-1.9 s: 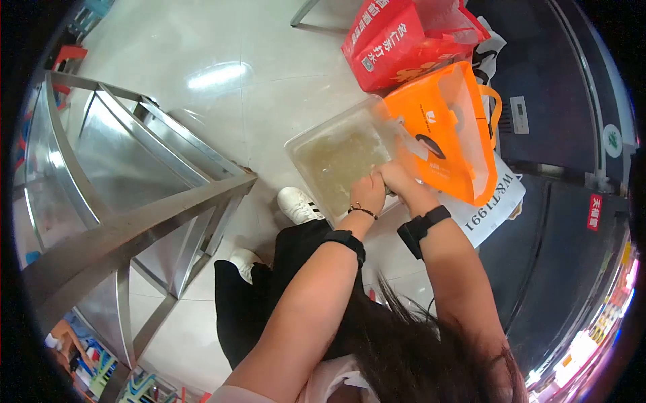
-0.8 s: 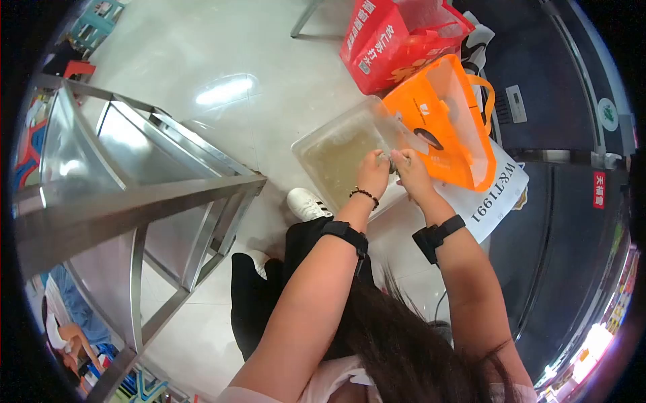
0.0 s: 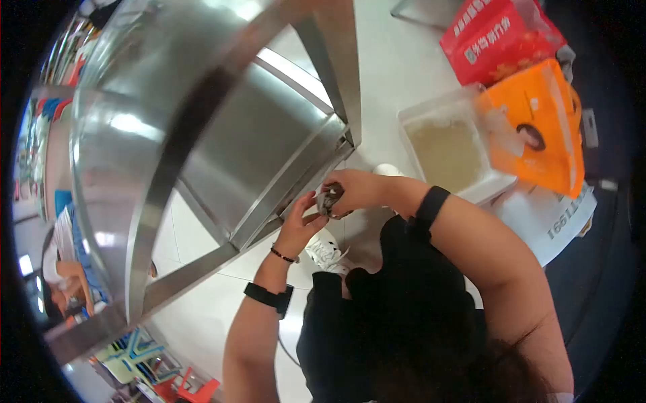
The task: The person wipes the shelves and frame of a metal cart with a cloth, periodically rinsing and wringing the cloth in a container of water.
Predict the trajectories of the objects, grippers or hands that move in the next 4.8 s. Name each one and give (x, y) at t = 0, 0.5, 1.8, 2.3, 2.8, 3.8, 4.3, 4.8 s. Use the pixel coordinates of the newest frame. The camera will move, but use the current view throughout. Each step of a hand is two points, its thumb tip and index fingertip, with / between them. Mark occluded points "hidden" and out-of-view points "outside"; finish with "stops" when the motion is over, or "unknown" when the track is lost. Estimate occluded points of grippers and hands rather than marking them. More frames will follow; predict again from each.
grey cleaning cloth: (327, 198) (328, 215) (306, 190) (317, 160) (318, 175) (318, 176) (306, 186) (325, 168)
stainless steel cart: (217, 146) (217, 146) (217, 146) (234, 153) (230, 154) (223, 157) (219, 162) (223, 162)
left hand: (327, 220)/(320, 200) (316, 222)/(307, 202) (297, 208)/(286, 186) (343, 166)/(339, 147) (318, 187)/(308, 173) (281, 219)/(271, 215) (283, 220)/(276, 219) (284, 221)/(277, 221)
right hand: (337, 215)/(326, 188) (359, 205)/(357, 198) (329, 181)/(323, 171) (341, 136)/(346, 114) (353, 139)/(357, 122) (304, 196)/(309, 180) (294, 206)/(298, 200) (326, 164)/(331, 161)

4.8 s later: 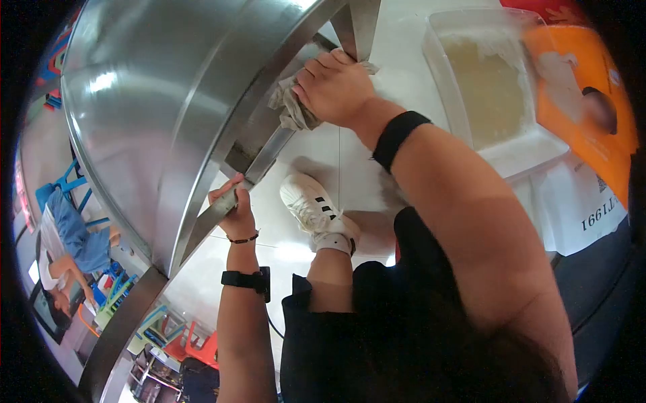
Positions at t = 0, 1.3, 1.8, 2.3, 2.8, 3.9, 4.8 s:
grey cleaning cloth: (301, 99) (403, 68) (369, 109) (337, 140) (333, 143) (403, 32) outside
stainless steel cart: (177, 106) (145, 76) (143, 64) (157, 38) (176, 29) (220, 51) (220, 48)
left hand: (244, 186)/(233, 187) (209, 187)/(202, 185) (199, 188)/(187, 187) (323, 277)/(266, 209) (310, 238)/(287, 230) (271, 263)/(252, 258) (261, 270)/(243, 263)
right hand: (300, 92)/(310, 86) (404, 87)/(404, 82) (366, 138)/(371, 133) (326, 175)/(332, 166) (324, 173)/(329, 163) (406, 67)/(399, 49) (411, 4)/outside

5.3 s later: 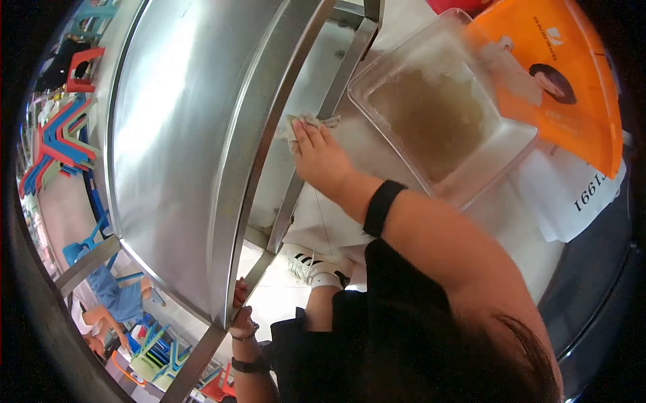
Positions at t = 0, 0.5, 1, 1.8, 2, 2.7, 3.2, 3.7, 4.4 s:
grey cleaning cloth: (306, 128) (347, 26) (331, 73) (289, 181) (294, 178) (315, 130) (299, 165) (289, 189) (334, 131)
stainless steel cart: (202, 146) (203, 142) (201, 153) (204, 178) (207, 179) (205, 180) (195, 180) (199, 180) (208, 189)
right hand: (304, 150)/(300, 130) (354, 37)/(354, 23) (331, 89)/(330, 81) (301, 201)/(293, 197) (308, 200)/(294, 192) (331, 153)/(314, 145) (292, 103)/(285, 93) (259, 212)/(259, 210) (295, 145)/(297, 140)

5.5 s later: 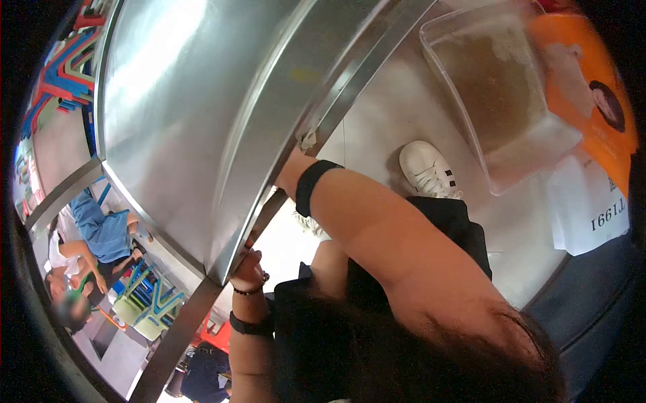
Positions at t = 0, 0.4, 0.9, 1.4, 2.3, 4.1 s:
grey cleaning cloth: (306, 139) (285, 131) (340, 51) (287, 133) (403, 16) (389, 21)
stainless steel cart: (207, 101) (211, 83) (203, 71) (226, 51) (226, 41) outside
right hand: (263, 161)/(260, 159) (274, 165)/(273, 164) (316, 89)/(316, 85) (279, 180)/(284, 171) (359, 27)/(356, 22) (343, 27)/(344, 23)

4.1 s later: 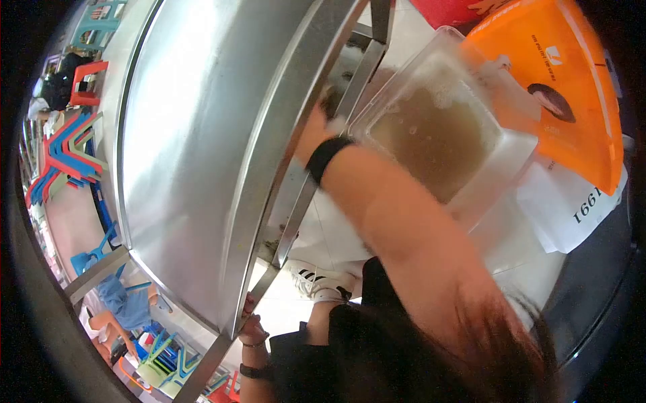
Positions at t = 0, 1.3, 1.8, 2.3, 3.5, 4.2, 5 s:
grey cleaning cloth: (331, 106) (303, 207) (448, 152) (449, 146) (447, 146) (447, 160) (453, 162)
stainless steel cart: (217, 161) (199, 189) (199, 179) (194, 167) stops
left hand: (258, 312)/(249, 315) (260, 314)/(246, 313) (262, 314)/(247, 311) (269, 314)/(262, 303) (403, 244)/(410, 234) (441, 169)/(448, 159) (426, 163)/(449, 168)
right hand: (294, 124)/(295, 118) (324, 198)/(295, 184) (455, 149)/(450, 134) (445, 158)/(444, 137) (457, 138)/(456, 147) (451, 158)/(452, 144) (457, 138)/(459, 144)

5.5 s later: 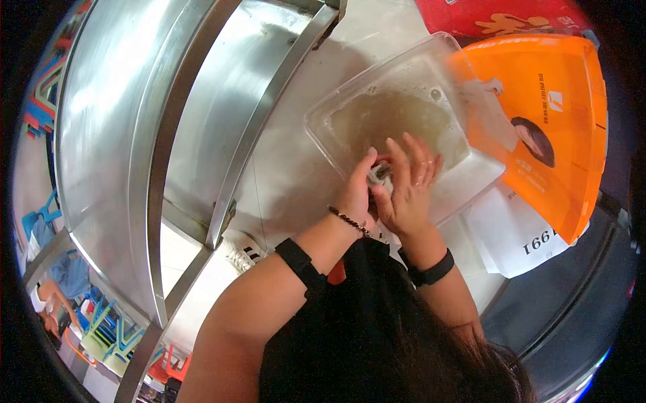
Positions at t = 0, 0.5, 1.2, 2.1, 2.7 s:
grey cleaning cloth: (380, 174) (392, 178) (395, 177) (413, 186) (381, 200)
left hand: (376, 152)/(393, 157) (397, 166)/(396, 166) (358, 136)/(396, 147) (376, 146)/(383, 133) (374, 206)/(373, 163)
right hand: (372, 186)/(397, 143) (387, 193)/(408, 147) (387, 167)/(397, 159) (416, 152)/(411, 159) (369, 185)/(374, 193)

